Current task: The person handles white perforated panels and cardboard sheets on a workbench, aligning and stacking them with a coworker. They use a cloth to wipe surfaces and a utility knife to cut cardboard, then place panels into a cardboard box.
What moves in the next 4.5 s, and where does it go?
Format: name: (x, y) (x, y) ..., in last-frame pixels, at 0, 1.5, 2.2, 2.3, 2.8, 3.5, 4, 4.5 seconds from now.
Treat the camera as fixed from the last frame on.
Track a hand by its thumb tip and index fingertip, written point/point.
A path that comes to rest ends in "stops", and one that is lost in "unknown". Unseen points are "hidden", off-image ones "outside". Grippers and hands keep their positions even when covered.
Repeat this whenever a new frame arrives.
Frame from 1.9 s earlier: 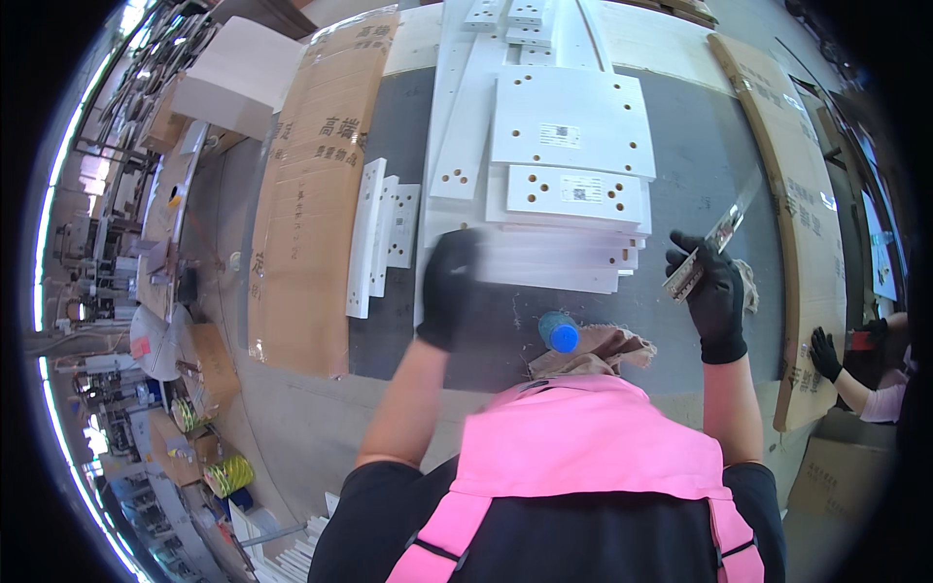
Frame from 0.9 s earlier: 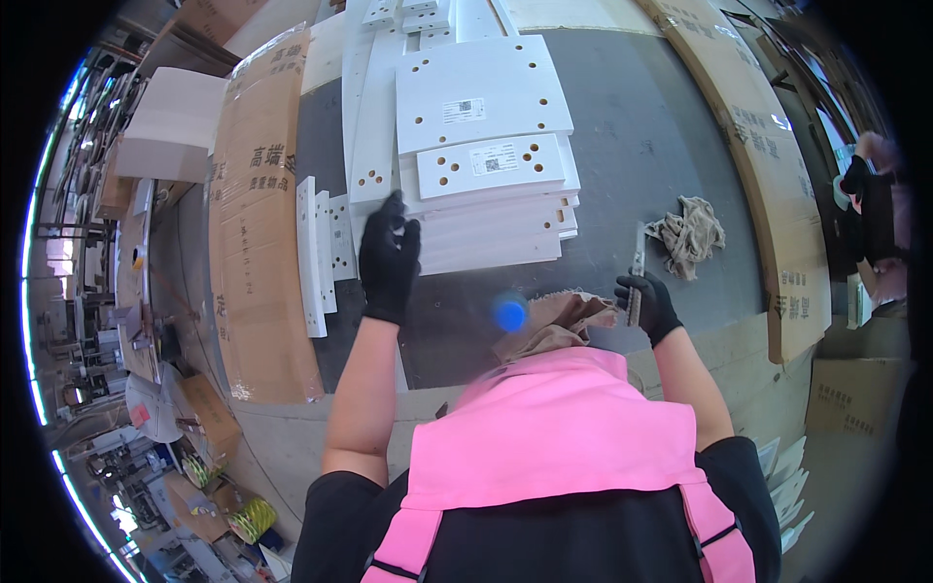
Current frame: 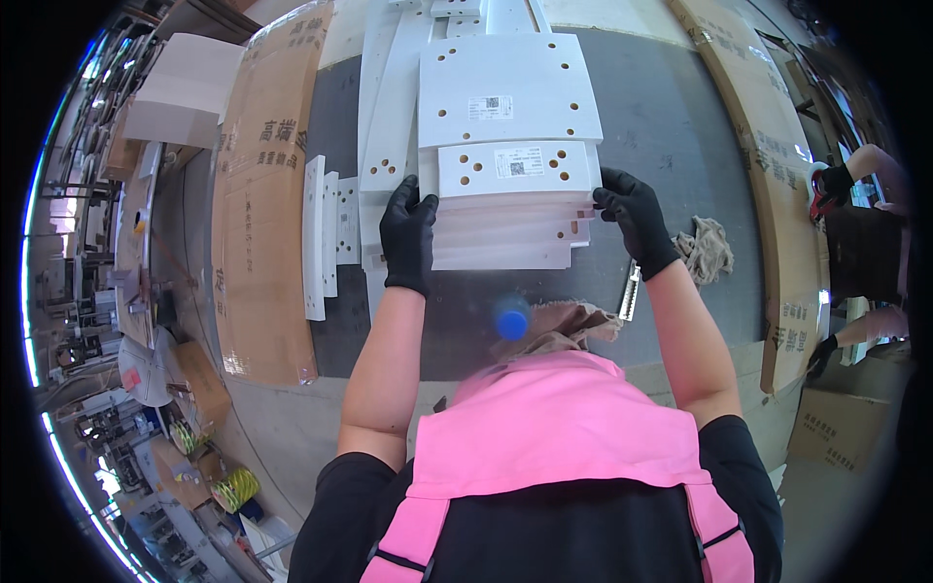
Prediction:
crumpled beige rag: (706, 251) (706, 251) (706, 251) (706, 251) (706, 251) (703, 247) (713, 283) (705, 332)
left hand: (430, 198)/(414, 180) (438, 217)/(422, 180) (424, 219)/(414, 190) (418, 238)/(415, 210) (420, 251)/(421, 221) (410, 302)/(408, 285) (505, 361)/(475, 294) (518, 313)/(496, 266)
right hand: (597, 190)/(589, 173) (624, 230)/(624, 207) (599, 216)/(597, 187) (569, 245)/(563, 208) (485, 253)/(448, 209) (677, 279)/(685, 252) (731, 278)/(722, 261) (677, 306)/(673, 308)

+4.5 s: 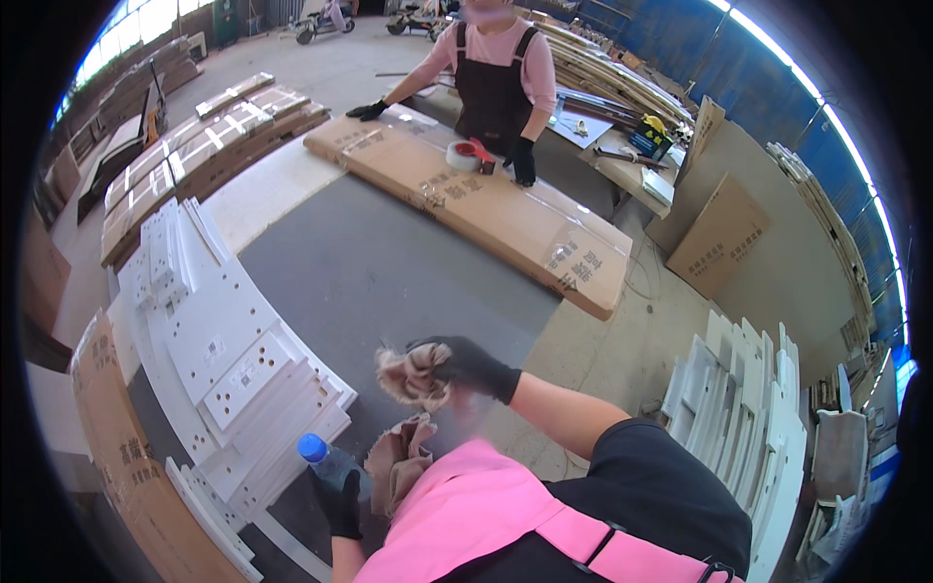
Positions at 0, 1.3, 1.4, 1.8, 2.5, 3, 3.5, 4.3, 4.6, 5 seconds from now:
clear plastic bottle with blue cap: (335, 468) (500, 298) (516, 300) (495, 305) (292, 471) (312, 515) (308, 532) stops
crumpled beige rag: (418, 375) (550, 317) (558, 318) (536, 343) (368, 460) (292, 413) (303, 416) (310, 415) (335, 376) (320, 372)
left hand: (357, 474)/(318, 456) (423, 351)/(436, 269) (432, 346)/(458, 269) (419, 352)/(444, 277) (316, 492)/(284, 443) (335, 526)/(315, 495) (334, 540)/(310, 508) (327, 538)/(309, 506) stops
right hand: (423, 371)/(423, 375) (534, 303)/(514, 297) (533, 312)/(512, 283) (512, 328)/(492, 314) (390, 417)/(372, 413) (293, 423)/(280, 406) (308, 440)/(290, 425) (306, 435)/(291, 418) (350, 379)/(344, 363) (334, 384)/(326, 368)

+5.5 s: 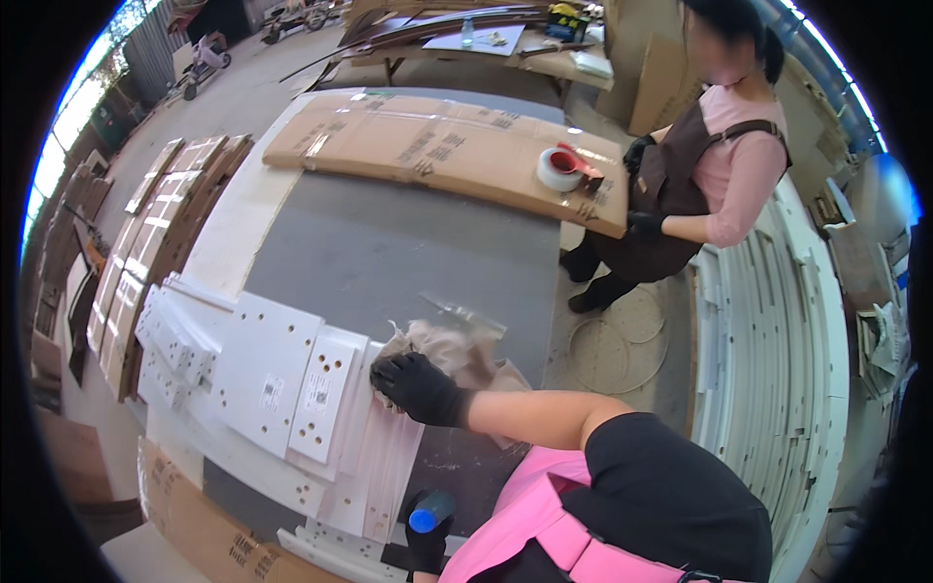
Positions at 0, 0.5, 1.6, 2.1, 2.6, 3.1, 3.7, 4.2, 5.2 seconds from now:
clear plastic bottle with blue cap: (430, 512) (437, 510) (429, 502) (456, 366) (470, 343) (427, 414) (441, 495) (449, 504) (446, 502)
crumpled beige rag: (437, 357) (419, 335) (469, 384) (509, 361) (518, 361) (502, 377) (412, 381) (407, 387) (407, 408)
left hand: (456, 521)/(429, 494) (459, 515)/(429, 495) (454, 509)/(423, 489) (449, 407)/(420, 341) (447, 383)/(436, 322) (451, 437)/(407, 401) (456, 497)/(426, 481) (462, 505)/(430, 486) (461, 504)/(428, 485)
right hand: (392, 391)/(379, 380) (404, 350)/(403, 341) (462, 366)/(456, 369) (525, 338)/(504, 330) (528, 337)/(508, 330) (525, 350)/(503, 336) (394, 415)/(370, 404) (400, 409)/(375, 399) (406, 455)/(373, 445)

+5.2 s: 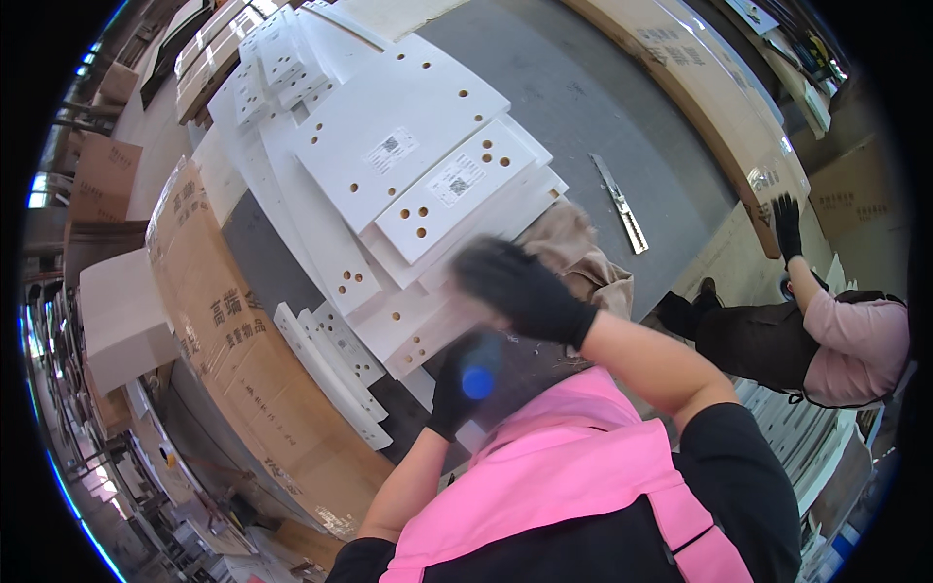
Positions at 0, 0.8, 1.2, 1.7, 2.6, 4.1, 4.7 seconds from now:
crumpled beige rag: (532, 255) (541, 248) (533, 252) (525, 256) (628, 195) (613, 179) (613, 179)
wide white perforated panel: (397, 131) (397, 131) (397, 131) (397, 131) (397, 131) (395, 158) (415, 150)
left hand: (488, 379)/(475, 341) (482, 381)/(470, 342) (421, 365)/(419, 337) (414, 310)/(421, 290) (399, 311)/(407, 307) (328, 118)/(332, 110) (369, 97)/(359, 106)
right hand: (493, 302)/(467, 270) (511, 281)/(489, 253) (473, 310)/(449, 292) (474, 323)/(442, 301) (623, 183)/(618, 169) (496, 204)/(504, 147) (545, 209)/(542, 163)

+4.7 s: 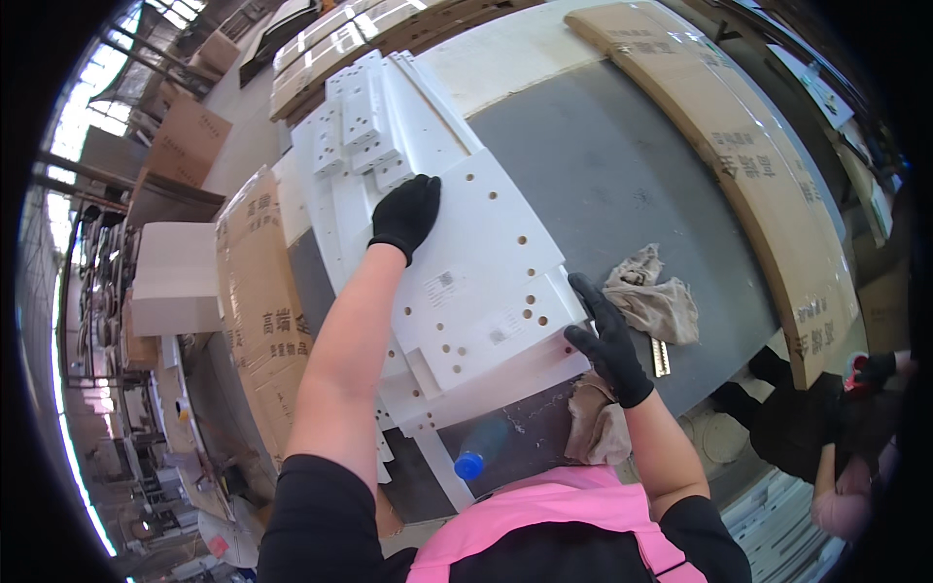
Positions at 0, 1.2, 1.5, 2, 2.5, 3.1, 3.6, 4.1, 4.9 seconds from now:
orange air blow gun: (629, 438) (629, 438) (629, 438) (629, 438) (629, 438) (629, 438) (615, 436) (684, 466) (741, 464)
wide white perforated panel: (464, 255) (449, 243) stops
left hand: (436, 183)/(426, 186) (377, 419)/(349, 392) (499, 523)/(500, 496) (600, 545)/(620, 527) (628, 531)/(635, 521) (600, 422)/(595, 428) (601, 448)/(594, 448) (671, 491)/(662, 492) (586, 418)/(595, 388)
right hand: (571, 332)/(582, 283) (655, 374)/(668, 352) (648, 521)/(653, 517) (630, 509)/(637, 499) (655, 542)/(655, 535) (603, 530)/(601, 520) (611, 522)/(608, 512) outside (713, 524)/(698, 489)

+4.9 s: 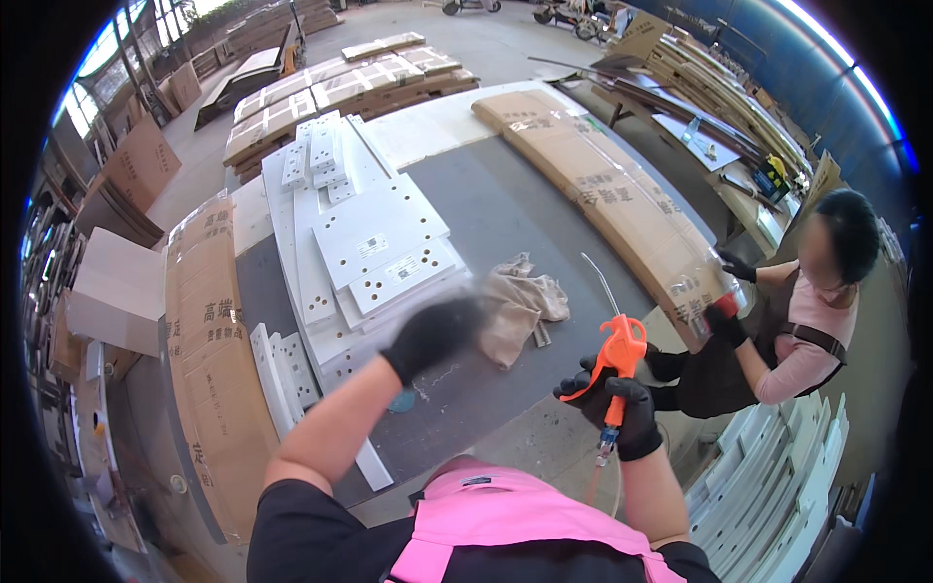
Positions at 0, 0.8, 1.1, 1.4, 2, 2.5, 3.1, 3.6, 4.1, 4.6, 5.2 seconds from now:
orange air blow gun: (621, 354) (588, 311) (649, 340) (567, 256) (583, 269) (594, 291) stops
left hand: (471, 323)/(475, 302) (398, 278)/(385, 244) (384, 282)/(378, 245) (374, 287)/(369, 250) (406, 263)/(403, 226) (554, 184)/(550, 179) (551, 196)/(556, 199) (561, 215)/(558, 217) (559, 206)/(559, 208) (562, 230)/(557, 235) (558, 236)/(558, 234)
right hand: (611, 390)/(582, 365) (584, 320)/(579, 332) (637, 338)/(632, 349) (565, 264)/(560, 274) (580, 277)/(574, 285) (591, 298)/(592, 300) stops

